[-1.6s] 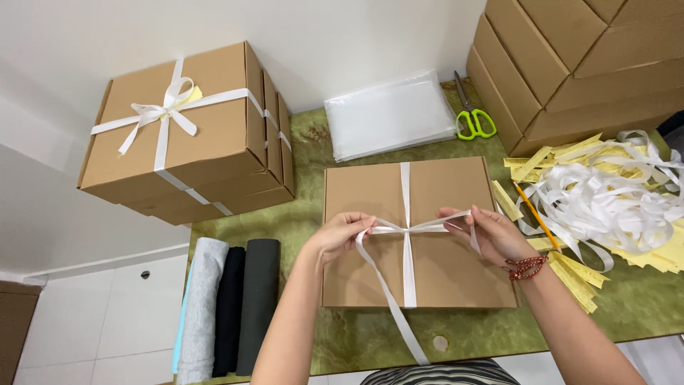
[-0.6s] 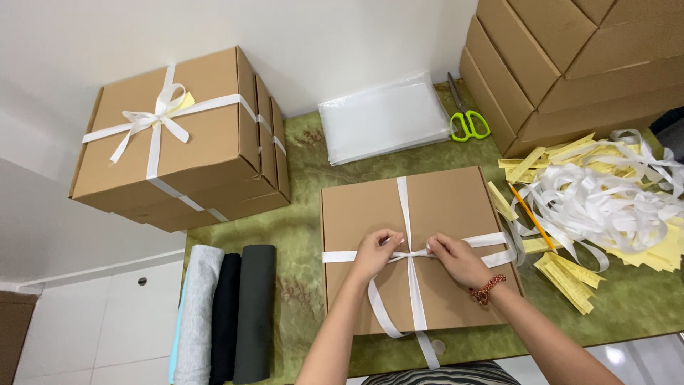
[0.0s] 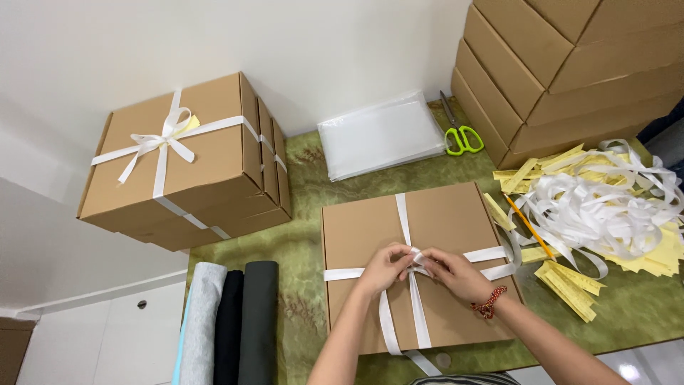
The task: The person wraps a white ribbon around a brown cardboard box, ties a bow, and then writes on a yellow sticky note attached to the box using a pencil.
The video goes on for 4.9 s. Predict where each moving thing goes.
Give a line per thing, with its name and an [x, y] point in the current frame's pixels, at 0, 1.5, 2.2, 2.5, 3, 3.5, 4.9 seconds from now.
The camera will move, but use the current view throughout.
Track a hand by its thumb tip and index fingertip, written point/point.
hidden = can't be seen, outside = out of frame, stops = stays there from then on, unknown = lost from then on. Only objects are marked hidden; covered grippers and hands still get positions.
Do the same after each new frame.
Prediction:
white ribbon: [414, 262] [418, 267] [430, 277] [429, 269] [428, 269] [426, 270] [418, 271]
left hand: [412, 255]/[418, 252] [421, 265]/[420, 253] [426, 277]/[434, 274] [415, 273]/[428, 267] [416, 271]/[425, 258] [422, 266]/[428, 262] [400, 285]/[396, 269]
right hand: [426, 265]/[414, 265] [427, 269]/[427, 260] [437, 263]/[433, 249] [438, 256]/[434, 246] [430, 255]/[425, 268] [433, 262]/[428, 271] [466, 279]/[471, 272]

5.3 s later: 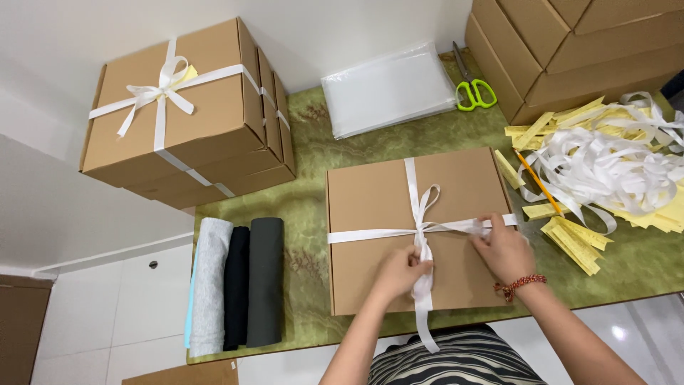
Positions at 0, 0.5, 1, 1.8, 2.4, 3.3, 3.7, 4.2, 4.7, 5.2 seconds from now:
white ribbon: [420, 230] [420, 223] [423, 236] [416, 233] [431, 228] [422, 228] [418, 231] [417, 234] [417, 233] [408, 209]
left hand: [431, 267]/[422, 262] [469, 274]/[456, 267] [426, 211]/[411, 200] [375, 245]/[364, 228] [438, 239]/[430, 211] [412, 217]/[418, 216] [398, 191]/[407, 198] [382, 217]/[382, 202] [368, 239]/[367, 227] [448, 238]/[451, 238]
right hand: [474, 236]/[481, 224] [397, 252]/[376, 257] [456, 285]/[463, 270] [460, 197]/[461, 189] [485, 219]/[478, 210] [505, 267]/[494, 272] [497, 282]/[486, 283] [460, 237]/[454, 232] [442, 231]/[438, 216] [503, 263]/[500, 245]

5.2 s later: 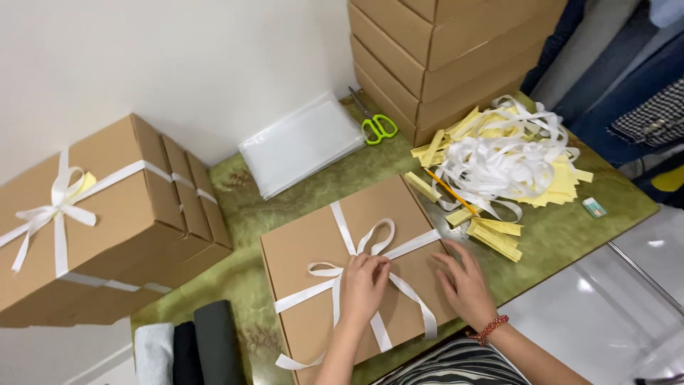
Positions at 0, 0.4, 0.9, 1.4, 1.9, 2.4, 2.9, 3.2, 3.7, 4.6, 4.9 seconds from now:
brown cardboard box: [358, 273] [348, 261] [340, 251] stops
yellow sticky note: [498, 229] [498, 229] [498, 229] [498, 229] [507, 233] [544, 195] [540, 202] [536, 207] [543, 189] [525, 213] [482, 223]
yellow paper strip with writing: [496, 244] [496, 244] [496, 244] [496, 244] [519, 231] [542, 218] [551, 219] [540, 227] [535, 219] [499, 237] [499, 237]
left hand: [386, 266]/[389, 264] [413, 251]/[418, 252] [481, 224]/[468, 216] [486, 230]/[465, 215] [492, 226]/[480, 225] [519, 212]/[506, 207] [541, 210]/[526, 193] [535, 218]/[530, 211] [530, 214]/[525, 214] [531, 206]/[510, 203] [485, 226]/[481, 231]
right hand: [441, 272]/[434, 256] [448, 257]/[435, 241] [494, 218]/[491, 215] [519, 233]/[519, 224] [522, 232]/[520, 232] [569, 194]/[564, 196] [565, 196]/[561, 198] [553, 201]/[548, 202] [567, 180]/[567, 188] [537, 202]/[530, 196] [491, 193]/[491, 206]

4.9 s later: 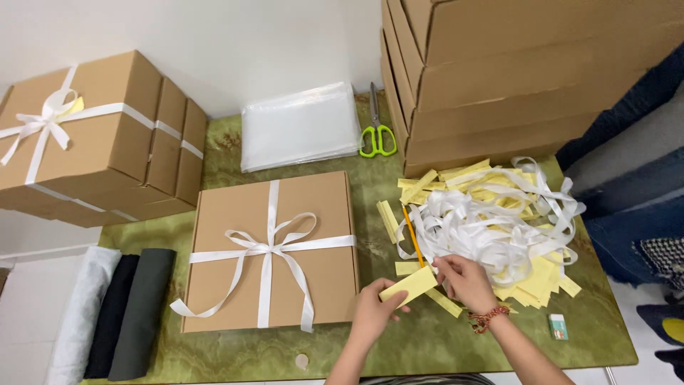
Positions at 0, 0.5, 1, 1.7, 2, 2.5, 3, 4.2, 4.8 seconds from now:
yellow sticky note: [408, 287] [338, 286] [298, 279] [281, 213] [296, 186] [300, 184] [291, 187] stops
yellow pencil: [413, 234] [409, 232] [402, 248] [365, 209] [370, 192] [354, 174] [339, 177] [329, 189] [335, 189]
left hand: [406, 293]/[402, 295] [335, 297]/[336, 302] [293, 283]/[273, 298] [269, 222]/[271, 210] [286, 195]/[286, 182] [291, 190]/[291, 167] [277, 197]/[269, 176] stops
right hand: [437, 260]/[432, 272] [416, 260]/[425, 272] [391, 268]/[394, 280] [334, 219]/[333, 220] [333, 196]/[334, 196] [318, 170]/[319, 169] [301, 185]/[304, 180] [296, 196]/[293, 195] [302, 197]/[300, 195]

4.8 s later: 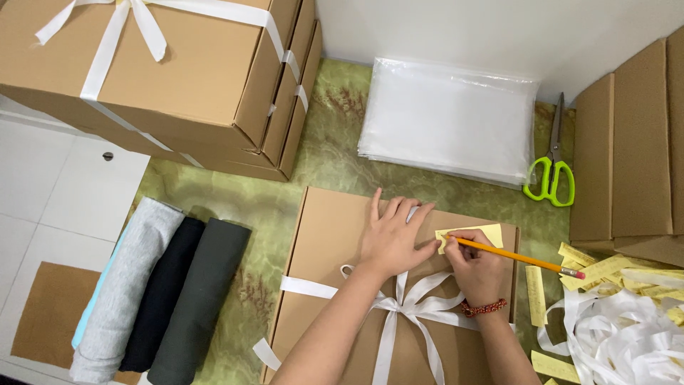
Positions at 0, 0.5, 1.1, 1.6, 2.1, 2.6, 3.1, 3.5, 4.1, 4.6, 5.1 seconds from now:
yellow pencil: [514, 256] [516, 255] [526, 253] [523, 257] [524, 258] [528, 259] [537, 265] [529, 263] [531, 261] [536, 264] [538, 266]
right hand: [452, 240]/[450, 236] [454, 238]/[452, 235] [462, 238]/[458, 234] [460, 236]/[458, 233] [464, 236]/[461, 231] [465, 238]/[462, 232] [474, 237]/[472, 232] [468, 236]/[465, 232] [471, 237]/[469, 233] stops

